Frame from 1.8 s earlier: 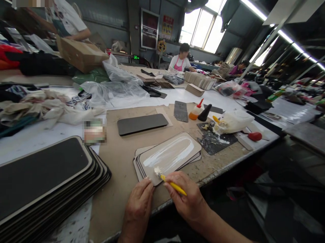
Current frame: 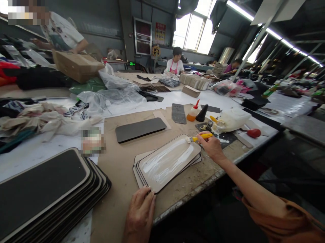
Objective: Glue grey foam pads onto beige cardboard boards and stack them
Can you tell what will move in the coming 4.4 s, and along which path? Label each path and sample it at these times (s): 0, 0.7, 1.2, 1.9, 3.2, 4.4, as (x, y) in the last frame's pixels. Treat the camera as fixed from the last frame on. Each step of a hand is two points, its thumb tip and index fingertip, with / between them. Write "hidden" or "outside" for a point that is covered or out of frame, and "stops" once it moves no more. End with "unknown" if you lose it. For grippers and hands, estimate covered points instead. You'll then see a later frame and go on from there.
yellow-handled glue brush: (199, 137) (179, 161) (212, 148) (182, 165) (198, 144) (209, 151)
right hand: (198, 135)/(198, 137) (179, 158)/(177, 159) (210, 147)/(209, 148) (182, 163)/(180, 163) (195, 142)/(195, 144) (208, 149)/(206, 150)

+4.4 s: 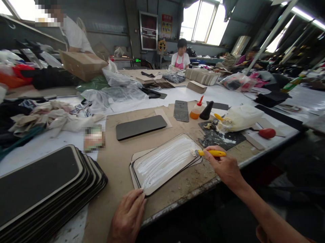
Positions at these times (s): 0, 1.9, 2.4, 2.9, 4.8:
yellow-handled glue brush: (208, 153) (140, 129) (141, 130) (147, 109) (211, 181)
grey foam pad: (141, 126) (139, 124) (141, 122) (143, 114) (142, 154)
right hand: (207, 151)/(206, 152) (138, 132)/(139, 134) (140, 126)/(141, 128) (147, 110)/(146, 109) (182, 156)/(191, 164)

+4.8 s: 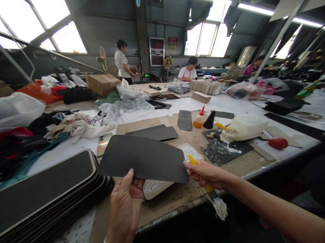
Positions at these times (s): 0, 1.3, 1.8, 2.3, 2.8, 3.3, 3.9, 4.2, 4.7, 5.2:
yellow-handled glue brush: (208, 188) (199, 151) (199, 150) (202, 150) (200, 159) (201, 158) (197, 159) (195, 169) (198, 157) (198, 151)
beige cardboard board: (161, 185) (161, 185) (161, 185) (161, 185) (161, 185) (161, 185) (161, 185) (161, 185) (161, 185) (162, 163)
grey foam pad: (144, 159) (171, 168) (169, 172) (169, 174) (164, 171) (164, 171) (166, 166) stops
left hand: (134, 168)/(131, 163) (145, 183)/(143, 195) (145, 186)/(143, 198) unknown
right hand: (181, 162)/(190, 171) (195, 152)/(197, 154) (196, 152)/(198, 154) (199, 152)/(202, 154) (199, 158)/(201, 162) (197, 161)/(198, 161) (200, 157)/(192, 156) (198, 163)/(187, 160) (198, 157)/(190, 155) (195, 154)/(196, 158)

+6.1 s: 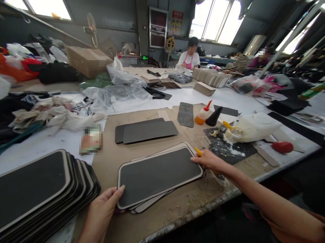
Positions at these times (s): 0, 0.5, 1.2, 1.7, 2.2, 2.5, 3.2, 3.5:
yellow-handled glue brush: (200, 153) (200, 155) (207, 152) (203, 156) (200, 156) (200, 157) (199, 135) (142, 128)
beige cardboard board: (160, 175) (161, 171) (166, 166) (166, 170) (160, 175) (160, 174) (148, 161) (75, 173)
grey foam pad: (160, 175) (161, 171) (168, 165) (167, 170) (159, 175) (159, 174) (152, 157) (88, 166)
left hand: (129, 186)/(127, 193) (127, 176)/(125, 180) (124, 176)/(124, 178) (126, 179)/(126, 184) (130, 181)/(127, 183) (130, 181)/(126, 182) (58, 201)/(75, 195) unknown
right hand: (190, 160)/(200, 162) (192, 162)/(200, 162) (194, 157)/(203, 159) (193, 161)/(198, 163) (194, 162)/(199, 163) (194, 163)/(199, 163) (187, 145)/(196, 145) (123, 142)/(136, 138)

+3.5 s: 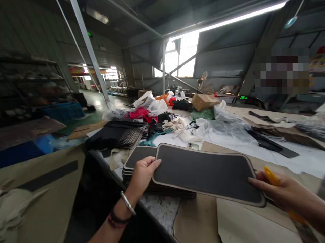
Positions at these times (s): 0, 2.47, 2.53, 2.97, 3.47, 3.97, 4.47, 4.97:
yellow-handled glue brush: (274, 180) hidden outside hidden outside outside outside outside
beige cardboard board: (206, 174) hidden hidden (179, 164) stops
grey foam pad: (206, 174) hidden hidden (179, 164) stops

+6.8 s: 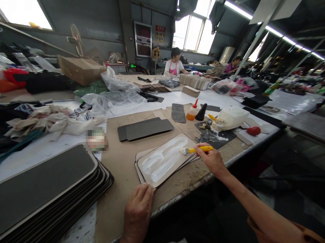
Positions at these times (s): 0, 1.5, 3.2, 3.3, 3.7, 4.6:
yellow-handled glue brush: (198, 150) (200, 137) (168, 143) (179, 158) (205, 159) (193, 143)
grey foam pad: (150, 129) (150, 129) (147, 139) (144, 168) (158, 180) (165, 161)
left hand: (152, 193)/(155, 187) (149, 193)/(153, 187) (130, 168)/(139, 162) (145, 167)/(142, 165) (148, 182)/(138, 179) (141, 173)/(136, 187)
right hand: (195, 148)/(195, 148) (197, 135)/(197, 136) (158, 145)/(156, 151) (163, 177)/(162, 182) (194, 158)/(196, 167) (188, 146)/(192, 149)

